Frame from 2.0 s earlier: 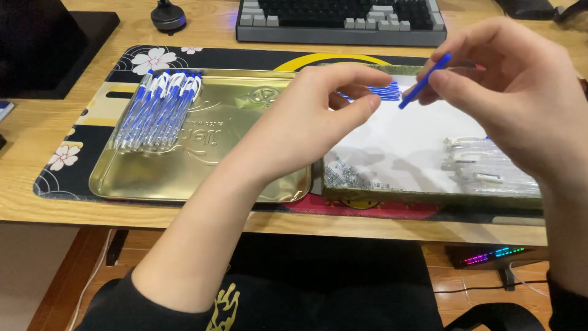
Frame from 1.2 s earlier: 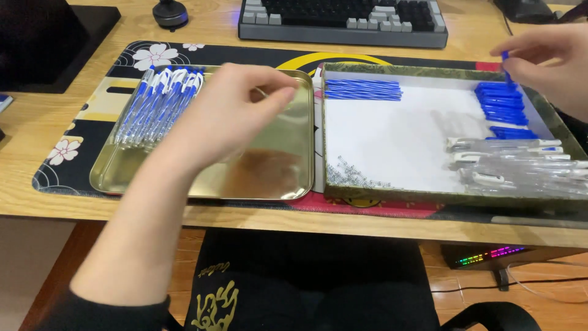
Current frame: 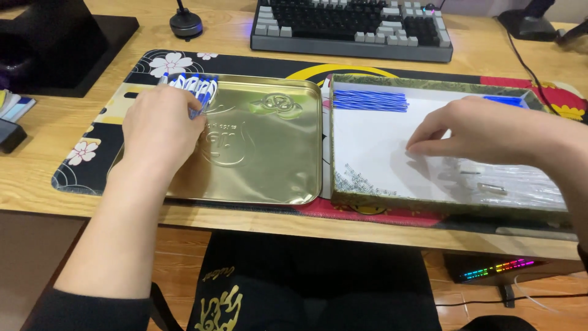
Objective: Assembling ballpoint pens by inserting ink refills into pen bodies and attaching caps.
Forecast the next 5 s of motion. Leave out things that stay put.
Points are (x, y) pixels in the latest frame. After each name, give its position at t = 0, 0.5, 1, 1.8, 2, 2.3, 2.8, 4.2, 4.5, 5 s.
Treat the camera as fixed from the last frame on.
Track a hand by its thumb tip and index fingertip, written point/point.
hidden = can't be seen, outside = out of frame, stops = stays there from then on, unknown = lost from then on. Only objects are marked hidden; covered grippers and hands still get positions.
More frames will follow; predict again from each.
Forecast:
clear pen barrel with white clip: (491, 153) (491, 153) (498, 150) (338, 82) (319, 76) (298, 43) (299, 45) (236, 57) (234, 83) (240, 76)
left hand: (197, 117)/(199, 112) (200, 97)/(201, 100) (215, 84)/(225, 89) (318, 96)/(319, 91) (299, 94)/(310, 95) (282, 77)/(295, 79) (278, 83)/(284, 69) (213, 20)/(237, 43) (234, 24)/(252, 37) (270, 43)/(290, 76)
right hand: (413, 150)/(413, 159) (475, 145)/(474, 147) (476, 135)/(474, 138) (402, 74)/(402, 102) (385, 122)/(384, 120) (384, 124)/(380, 122) (383, 124)/(379, 123) (389, 115)/(385, 116) (393, 119)/(388, 122) (410, 109)/(410, 114)

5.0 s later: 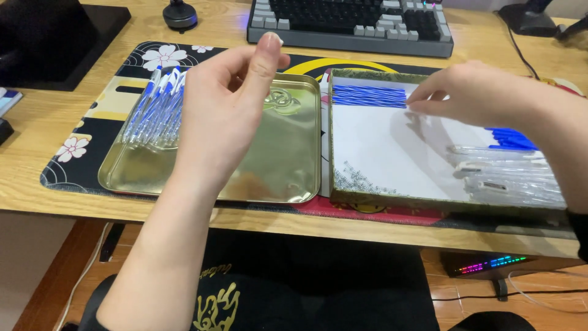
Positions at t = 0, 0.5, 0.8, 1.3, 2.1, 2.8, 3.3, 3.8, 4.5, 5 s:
clear pen barrel with white clip: (241, 75) (245, 68) (250, 89) (253, 100) (302, 110) (338, 117) (297, 99) (277, 110) (302, 93) (349, 99)
small metal spring: hidden hidden hidden (351, 166) (358, 94) hidden hidden hidden hidden hidden
blue ink refill: hidden hidden hidden hidden hidden hidden hidden (354, 106) (438, 98) (463, 41)
left hand: (273, 39)/(292, 74) outside/(236, 8) (235, 26)/(269, 45) (244, 41)/(277, 65) (342, 106)/(348, 116) (363, 116)/(366, 117) (302, 45)/(301, 49) (282, 59)/(286, 64) (315, 95)/(314, 69) (358, 105)/(362, 87)
right hand: (413, 107)/(412, 112) (450, 114)/(453, 120) (347, 167)/(344, 169) (359, 164)/(353, 171) (370, 89)/(366, 89) (417, 84)/(410, 86) (397, 111)/(397, 113) (369, 105)/(375, 111) (430, 84)/(407, 102) (477, 22)/(475, 20)

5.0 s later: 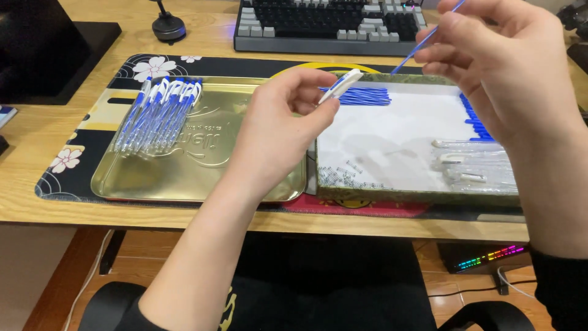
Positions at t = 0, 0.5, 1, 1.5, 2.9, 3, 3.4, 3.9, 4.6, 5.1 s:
clear pen barrel with white clip: (326, 97) (324, 99) (310, 101) (314, 103) (328, 100) (328, 100) (335, 103) (337, 102) (327, 108) (326, 106)
blue ink refill: (427, 38) (402, 33) hidden hidden hidden hidden hidden hidden hidden hidden
blue pen cap: hidden hidden hidden hidden (422, 45) (421, 47) (415, 58) (409, 57) (372, 85) (367, 82)
left hand: (334, 102)/(338, 86) (336, 104)/(343, 89) (323, 106)/(328, 89) (323, 110)/(330, 95) (345, 100)/(357, 87) (342, 101)/(356, 88) (347, 106)/(360, 91) (349, 103)/(362, 92) (340, 113)/(355, 98) (329, 111)/(339, 94)
right hand: (438, 20)/(437, 19) (419, 9)/(417, 13) (465, 102)/(472, 102) (492, 134)/(496, 137) (420, 43)/(403, 41) (418, 44)/(400, 45) (410, 52)/(392, 66) (395, 71)/(394, 55) (377, 84)/(364, 99) (395, 91)/(375, 76)

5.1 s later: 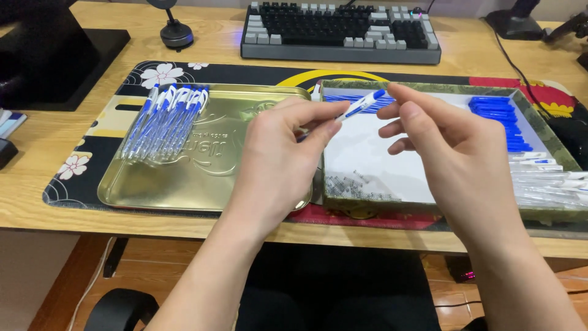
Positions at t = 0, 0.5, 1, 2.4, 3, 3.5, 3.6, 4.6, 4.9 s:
clear pen barrel with white clip: (336, 120) (346, 110) (323, 106) (187, 124) stops
blue pen cap: (378, 95) (391, 84) (364, 83) hidden hidden hidden hidden hidden hidden
clear pen barrel with white clip: (490, 156) (490, 156) (490, 156) (490, 156) (490, 156) (482, 135) (476, 105) (281, 114) (295, 136)
left hand: (338, 123)/(349, 106) (345, 114)/(360, 94) (325, 110)/(338, 92) (297, 123)/(309, 119) (317, 125)/(331, 120) (310, 130)/(324, 126) (322, 131)/(339, 124) (293, 113)/(302, 133) (300, 140)/(310, 141)
right hand: (407, 105)/(386, 88) (421, 107)/(408, 68) (448, 107)/(437, 67) (441, 112)/(440, 121) (467, 145)/(465, 149) (457, 121)/(455, 121) (466, 84)/(461, 75) (354, 161)/(348, 167) (357, 160)/(354, 169)

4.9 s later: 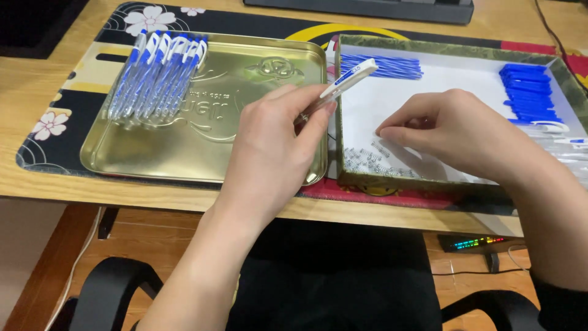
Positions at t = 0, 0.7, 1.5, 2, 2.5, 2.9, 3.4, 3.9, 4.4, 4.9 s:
clear pen barrel with white clip: (322, 100) (345, 116) (368, 207) (366, 187) (358, 162) (358, 130) (364, 53) (345, 58) (349, 57) (345, 62)
small metal spring: hidden (380, 154) (457, 177) (452, 157) (436, 128) (433, 99) hidden hidden hidden hidden
left hand: (328, 105)/(338, 107) (353, 122)/(362, 109) (371, 205)/(384, 188) (375, 188)/(385, 162) (382, 165)/(379, 141) (384, 134)/(382, 117) (376, 61)/(385, 50) (357, 65)/(365, 58) (359, 67)/(364, 64) (358, 73)/(361, 66)
right hand: (387, 131)/(380, 141) (386, 152)/(383, 157) (467, 168)/(462, 151) (466, 142)/(466, 128) (451, 121)/(450, 106) (445, 88)/(442, 78) (483, 41)/(464, 58) (522, 94)/(522, 95) (523, 101)/(530, 100) (528, 103)/(529, 102)

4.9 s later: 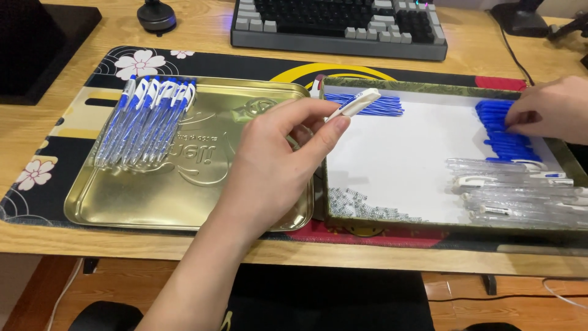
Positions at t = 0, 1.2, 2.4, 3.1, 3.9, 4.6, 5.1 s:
clear pen barrel with white clip: (331, 118) (311, 121) (345, 155) (336, 239) (355, 193) (326, 173) (344, 163)
blue ink refill: hidden (367, 117) (513, 107) (503, 154) (524, 110) (320, 177) (336, 167)
left hand: (344, 125)/(347, 116) (325, 124)/(326, 119) (356, 162)/(362, 140) (380, 244)/(383, 215) (374, 199)/(391, 178) (344, 178)/(355, 152) (361, 165)/(371, 143)
right hand: (511, 131)/(512, 130) (375, 122)/(391, 119) (508, 108)/(496, 103) (534, 140)/(552, 121) (548, 97)/(580, 86) (518, 136)/(522, 136) (490, 142)/(488, 154)

